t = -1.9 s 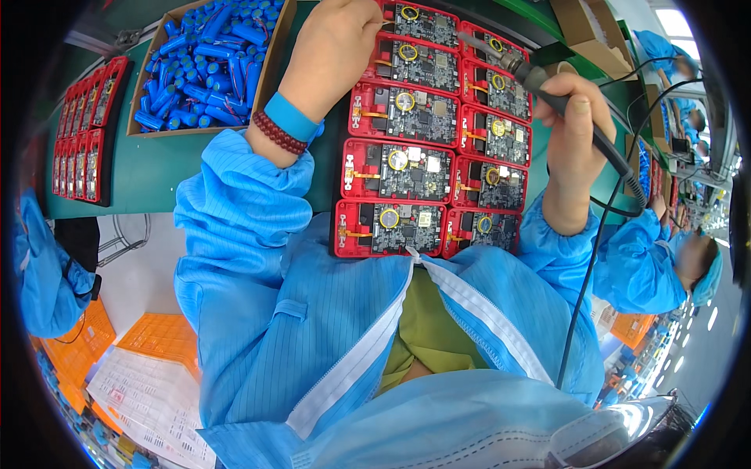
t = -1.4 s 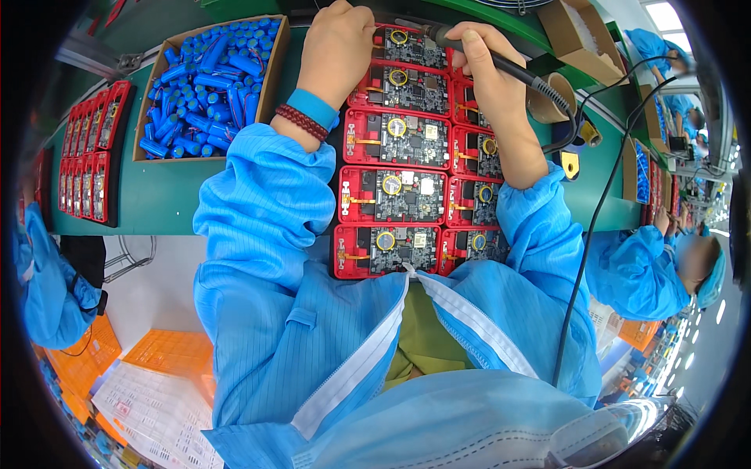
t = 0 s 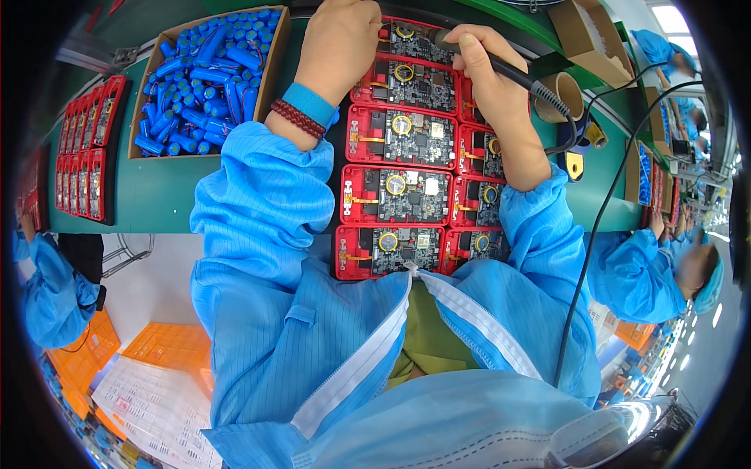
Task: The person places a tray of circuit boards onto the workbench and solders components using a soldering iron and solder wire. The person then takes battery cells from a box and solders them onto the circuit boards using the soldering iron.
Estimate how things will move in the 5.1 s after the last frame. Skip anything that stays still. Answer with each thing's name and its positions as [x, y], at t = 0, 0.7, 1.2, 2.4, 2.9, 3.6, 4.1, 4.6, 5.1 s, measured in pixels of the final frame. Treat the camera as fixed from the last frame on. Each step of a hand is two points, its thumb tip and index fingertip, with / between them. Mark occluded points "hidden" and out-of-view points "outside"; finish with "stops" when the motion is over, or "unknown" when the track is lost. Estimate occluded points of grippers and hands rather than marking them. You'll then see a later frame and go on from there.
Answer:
soldering iron: [487, 57] [488, 59] [489, 60] [585, 221] [584, 207] [581, 210] [538, 239] [511, 255] [512, 256]
thin solder wire: [385, 23] [389, 19] hidden [319, 39] stops
blue battery cell: hidden hidden hidden hidden hidden [199, 67] [451, 248] [468, 260] hidden
right hand: [460, 41]/[450, 39] [465, 42]/[451, 40] [462, 42]/[450, 41] [591, 216]/[579, 200] [601, 210]/[586, 191] [600, 218]/[581, 187] [499, 256]/[521, 227] [477, 251]/[495, 246] [479, 253]/[498, 249]

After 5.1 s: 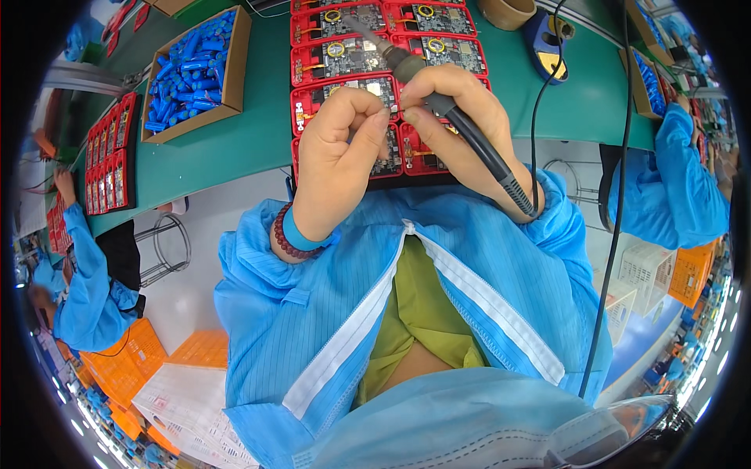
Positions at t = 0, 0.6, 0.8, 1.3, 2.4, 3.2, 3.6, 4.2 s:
soldering iron: [446, 106] [443, 124] [454, 131] outside [418, 141] [421, 131] [424, 130] [429, 127]
left hand: [382, 119]/[382, 119] [396, 124]/[400, 116] [407, 134]/[410, 126] [295, 104]/[297, 106] [314, 144]/[310, 147] stops
right hand: [413, 117]/[411, 90] [422, 124]/[421, 105] [439, 145]/[427, 117] unknown

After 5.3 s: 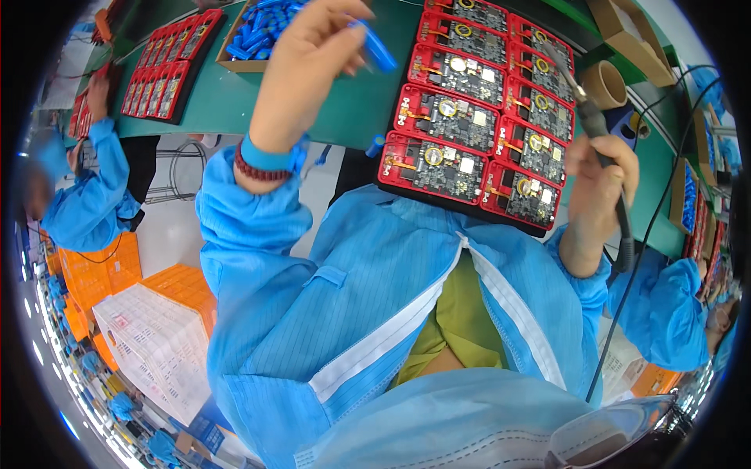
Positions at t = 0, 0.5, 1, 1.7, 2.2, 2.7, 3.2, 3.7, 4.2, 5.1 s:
soldering iron: [603, 143] [553, 143] [549, 143] [565, 153] [524, 162] [653, 141] [685, 66] [544, 147] [529, 130] [528, 128]
blue battery cell: [377, 48] [502, 139] [496, 148] [446, 187] [410, 151] [378, 122] [350, 99] hidden hidden hidden
left hand: [354, 33]/[360, 16] [492, 147]/[500, 122] [482, 130]/[484, 128] [499, 161]/[494, 164] [482, 149]/[485, 145] [265, 78]/[263, 77] [378, 86]/[374, 87] [419, 97]/[415, 96] stops
right hand: [620, 176]/[594, 141] [517, 148]/[529, 122] [513, 149]/[529, 121] [533, 152]/[546, 139] [505, 168]/[510, 143] [636, 130]/[646, 123] unknown

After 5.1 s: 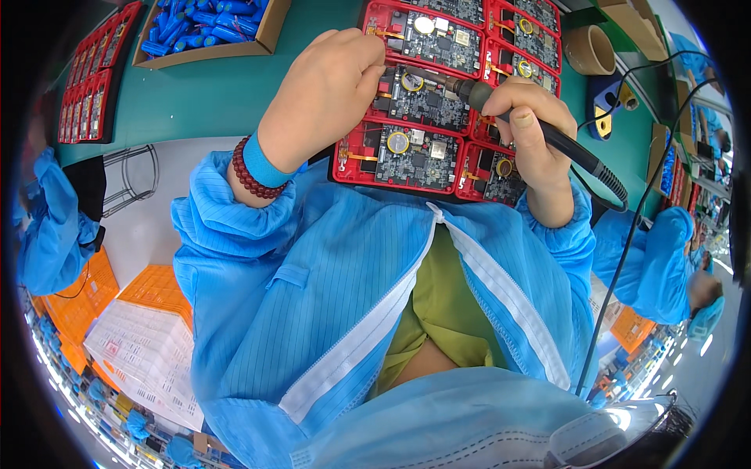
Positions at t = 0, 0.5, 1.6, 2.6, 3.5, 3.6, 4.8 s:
soldering iron: [519, 111] [530, 117] [598, 152] [528, 129] [517, 133] [515, 131] [644, 93]
blue battery cell: hidden hidden outside [447, 149] hidden hidden hidden
left hand: [377, 65]/[370, 63] [374, 68]/[374, 64] outside [465, 108]/[468, 107] [472, 122]/[480, 116] [472, 117]/[482, 112] [375, 6]/[369, 4]
right hand: [508, 112]/[489, 107] [526, 116]/[501, 107] [617, 173]/[586, 135] [502, 130]/[510, 111] [491, 128]/[510, 117] [495, 129]/[512, 119] [644, 77]/[621, 58]

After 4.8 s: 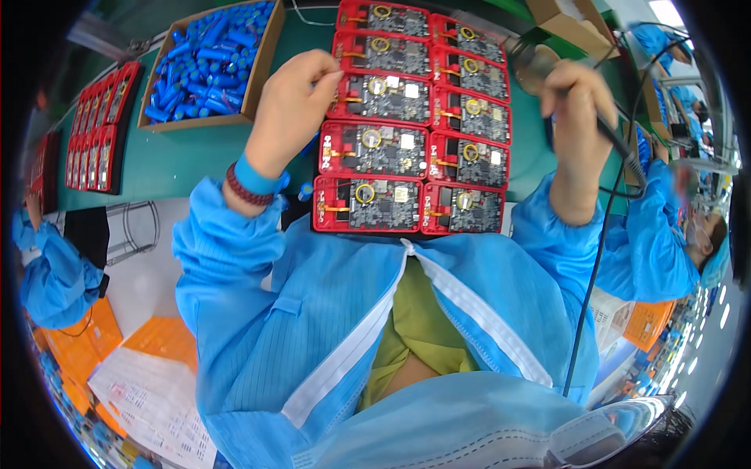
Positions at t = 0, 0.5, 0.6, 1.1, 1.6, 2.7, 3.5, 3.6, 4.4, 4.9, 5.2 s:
soldering iron: [575, 100] [465, 96] [461, 95] [458, 96] [461, 95] [501, 109] [575, 119] [575, 115] [506, 122] [491, 132] [481, 133]
blue battery cell: hidden hidden hidden hidden hidden hidden hidden [255, 21] [400, 168] [396, 143] hidden
right hand: [571, 84]/[548, 74] [450, 87]/[435, 92] [449, 88]/[434, 91] [447, 90]/[432, 92] [451, 83]/[435, 87] [506, 104]/[483, 100] [586, 124]/[574, 108] [578, 121]/[572, 105] [466, 132]/[478, 96] [464, 136]/[469, 115] [457, 136]/[465, 120]

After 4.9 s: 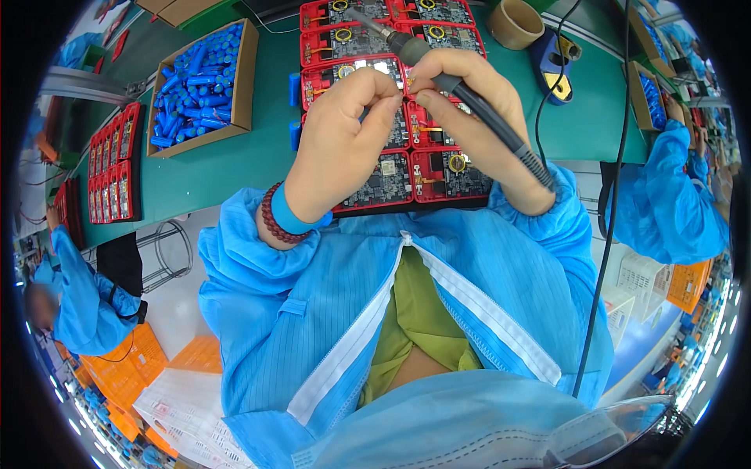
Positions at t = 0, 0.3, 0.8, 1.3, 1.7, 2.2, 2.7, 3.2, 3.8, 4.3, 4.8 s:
soldering iron: [449, 82] [438, 86] [592, 18] outside [440, 14] [407, 16] stops
left hand: [397, 108]/[394, 107] [391, 101]/[390, 94] [309, 59]/[316, 61] [289, 45]/[288, 49] [320, 34]/[314, 35] stops
right hand: [425, 94]/[418, 70] [419, 95]/[413, 75] outside outside [416, 11]/[406, 17] [385, 11]/[378, 21] stops

